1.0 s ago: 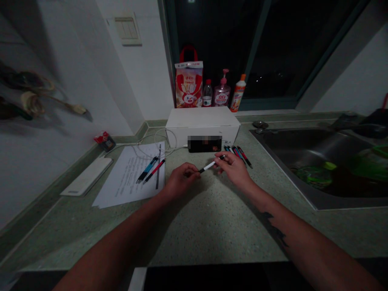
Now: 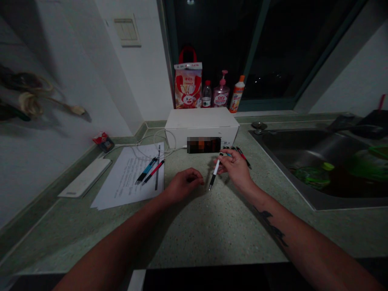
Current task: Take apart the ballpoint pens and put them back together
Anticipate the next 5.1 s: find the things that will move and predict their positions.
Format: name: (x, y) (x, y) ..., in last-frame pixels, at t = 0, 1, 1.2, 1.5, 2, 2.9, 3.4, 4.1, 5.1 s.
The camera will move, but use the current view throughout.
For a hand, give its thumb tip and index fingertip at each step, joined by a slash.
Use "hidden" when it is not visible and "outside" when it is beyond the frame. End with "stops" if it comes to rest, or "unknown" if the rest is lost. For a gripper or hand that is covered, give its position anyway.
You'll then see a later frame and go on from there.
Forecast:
white ballpoint pen with black grip: (215, 171) (241, 147) (241, 151) hidden hidden (239, 156) stops
red ballpoint pen (barrel): (155, 171) (155, 171) (155, 171) (155, 171) (170, 163) (205, 170) (204, 174) (202, 173) (213, 164)
black pen grip section: (146, 180) (146, 180) (146, 180) (146, 180) (164, 177) (196, 171) (194, 172) (195, 173) (201, 187)
left hand: (203, 180)/(201, 181) (204, 186)/(207, 180) (204, 186)/(207, 179) (178, 166)/(179, 163) (166, 165)/(167, 166) (194, 172)/(197, 176) (195, 174)/(199, 173) (196, 174)/(199, 176) (202, 185)/(202, 182)
right hand: (218, 156)/(221, 152) (240, 151)/(242, 148) (238, 153)/(242, 152) (239, 151)/(240, 150) (224, 156)/(221, 154) (208, 171)/(207, 168) (207, 171)/(206, 178) (205, 174)/(201, 174) (213, 165)/(206, 162)

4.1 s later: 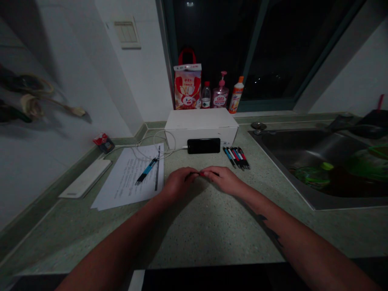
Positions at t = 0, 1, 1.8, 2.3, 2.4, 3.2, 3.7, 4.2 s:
red ballpoint pen (barrel): (201, 174) (213, 165) (205, 170) (203, 169) (203, 170) (200, 204) (196, 206) (210, 175)
black pen grip section: (195, 174) (201, 188) stops
left hand: (196, 175)/(199, 176) (202, 186)/(202, 183) (199, 174)/(202, 173) (196, 171)/(198, 170) (197, 173)/(199, 171) (194, 175)/(196, 171) (191, 173)/(194, 168) (192, 179)/(200, 174)
right hand: (204, 174)/(201, 175) (213, 166)/(205, 163) (209, 168)/(206, 165) (209, 171)/(203, 169) (210, 171)/(203, 168) (198, 198)/(203, 187) (196, 208)/(201, 206) (211, 177)/(213, 177)

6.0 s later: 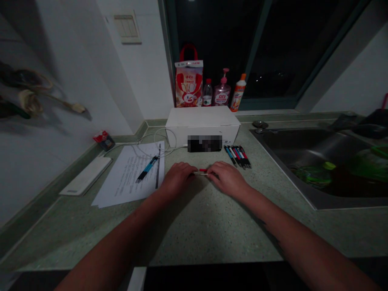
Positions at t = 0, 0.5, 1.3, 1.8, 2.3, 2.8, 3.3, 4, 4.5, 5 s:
black pen grip section: (192, 174) (187, 172) (198, 174) (202, 170) (205, 171) (206, 172) (209, 172) (207, 190) stops
thin white ink refill: (202, 174) (204, 173) (204, 177) (204, 182) stops
left hand: (194, 178)/(198, 174) (189, 173)/(192, 175) (204, 183)/(203, 172) (196, 173)/(198, 175) (198, 174)/(199, 177) (198, 175)/(200, 176) (192, 170)/(194, 170) (182, 173)/(186, 174) (181, 173)/(186, 173) (177, 169)/(179, 169)
right hand: (208, 176)/(208, 177) (214, 175)/(212, 177) (205, 182)/(199, 182) (209, 169)/(208, 172) (206, 175)/(204, 171) (205, 175)/(202, 174) (207, 176)/(204, 173) (205, 194)/(203, 193) (206, 193)/(203, 191) (208, 182)/(210, 185)

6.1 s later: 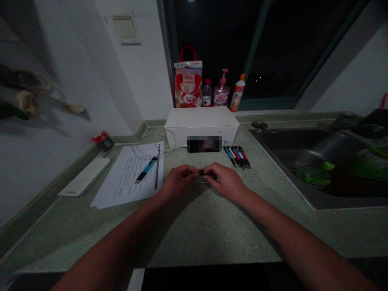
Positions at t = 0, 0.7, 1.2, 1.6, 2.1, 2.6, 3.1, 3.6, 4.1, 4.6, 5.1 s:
red ballpoint pen (barrel): (204, 171) (204, 171) (204, 171) (204, 171) (204, 171) (204, 171) (204, 171) (204, 171) (207, 171) (204, 171) (208, 163)
black pen grip section: (205, 173) (205, 170) (202, 171) (206, 181) (207, 189) stops
left hand: (197, 175)/(197, 174) (199, 173)/(197, 172) (197, 173)/(197, 173) (200, 181)/(201, 182) (190, 179)/(193, 179) (191, 176)/(195, 178) (192, 176)/(195, 179) (196, 182)/(199, 184) (191, 175)/(194, 175) (191, 172)/(193, 174) (195, 175)/(196, 171)
right hand: (206, 178)/(204, 174) (204, 175)/(204, 173) (204, 174)/(204, 175) (207, 173)/(207, 177) (213, 182)/(213, 184) (213, 178)/(212, 180) (213, 179)/(212, 181) (210, 182)/(209, 184) (209, 172)/(208, 170) (208, 172)/(208, 173) (212, 168)/(206, 160)

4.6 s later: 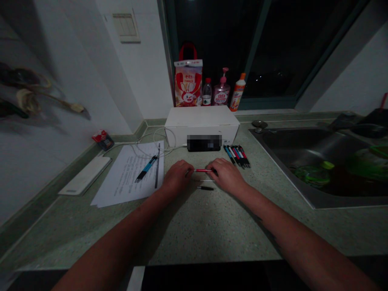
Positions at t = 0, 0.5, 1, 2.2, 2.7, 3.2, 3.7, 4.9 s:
red ballpoint pen (barrel): (204, 171) (208, 162) (217, 159) (203, 169) (203, 171) (214, 162) stops
black pen grip section: (207, 188) (207, 188) (207, 188) (207, 188) (207, 188) (207, 188) (207, 188) (197, 168)
thin white ink refill: (206, 180) (206, 180) (207, 181) (205, 185) (205, 185) (207, 185) (200, 161) (205, 157)
left hand: (191, 171)/(193, 173) (195, 174)/(197, 170) (194, 178)/(196, 179) (194, 170)/(197, 171) (194, 171)/(196, 170) (195, 181)/(196, 184) (189, 165)/(194, 163) (194, 171)/(198, 169)
right hand: (208, 171)/(208, 172) (212, 167)/(206, 159) (216, 162)/(214, 159) (207, 172)/(202, 170) (206, 174)/(200, 171) (212, 165)/(212, 162) (217, 163)/(212, 160) (216, 165)/(207, 157)

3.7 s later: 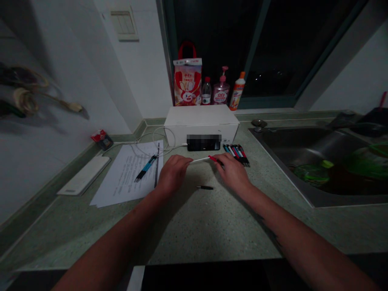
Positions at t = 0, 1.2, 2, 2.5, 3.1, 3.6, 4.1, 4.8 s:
red ballpoint pen (barrel): (216, 161) (213, 161) (207, 167) stops
black pen grip section: (207, 188) (196, 167) (195, 167) (193, 171) (195, 172) (197, 168) stops
left hand: (188, 164)/(193, 163) (193, 171)/(197, 168) (191, 170)/(198, 167) (194, 172)/(198, 170) (196, 173)/(199, 173) (193, 168)/(193, 166) stops
right hand: (216, 162)/(212, 159) (216, 165)/(207, 156) (213, 171)/(201, 166) (206, 172)/(202, 171) stops

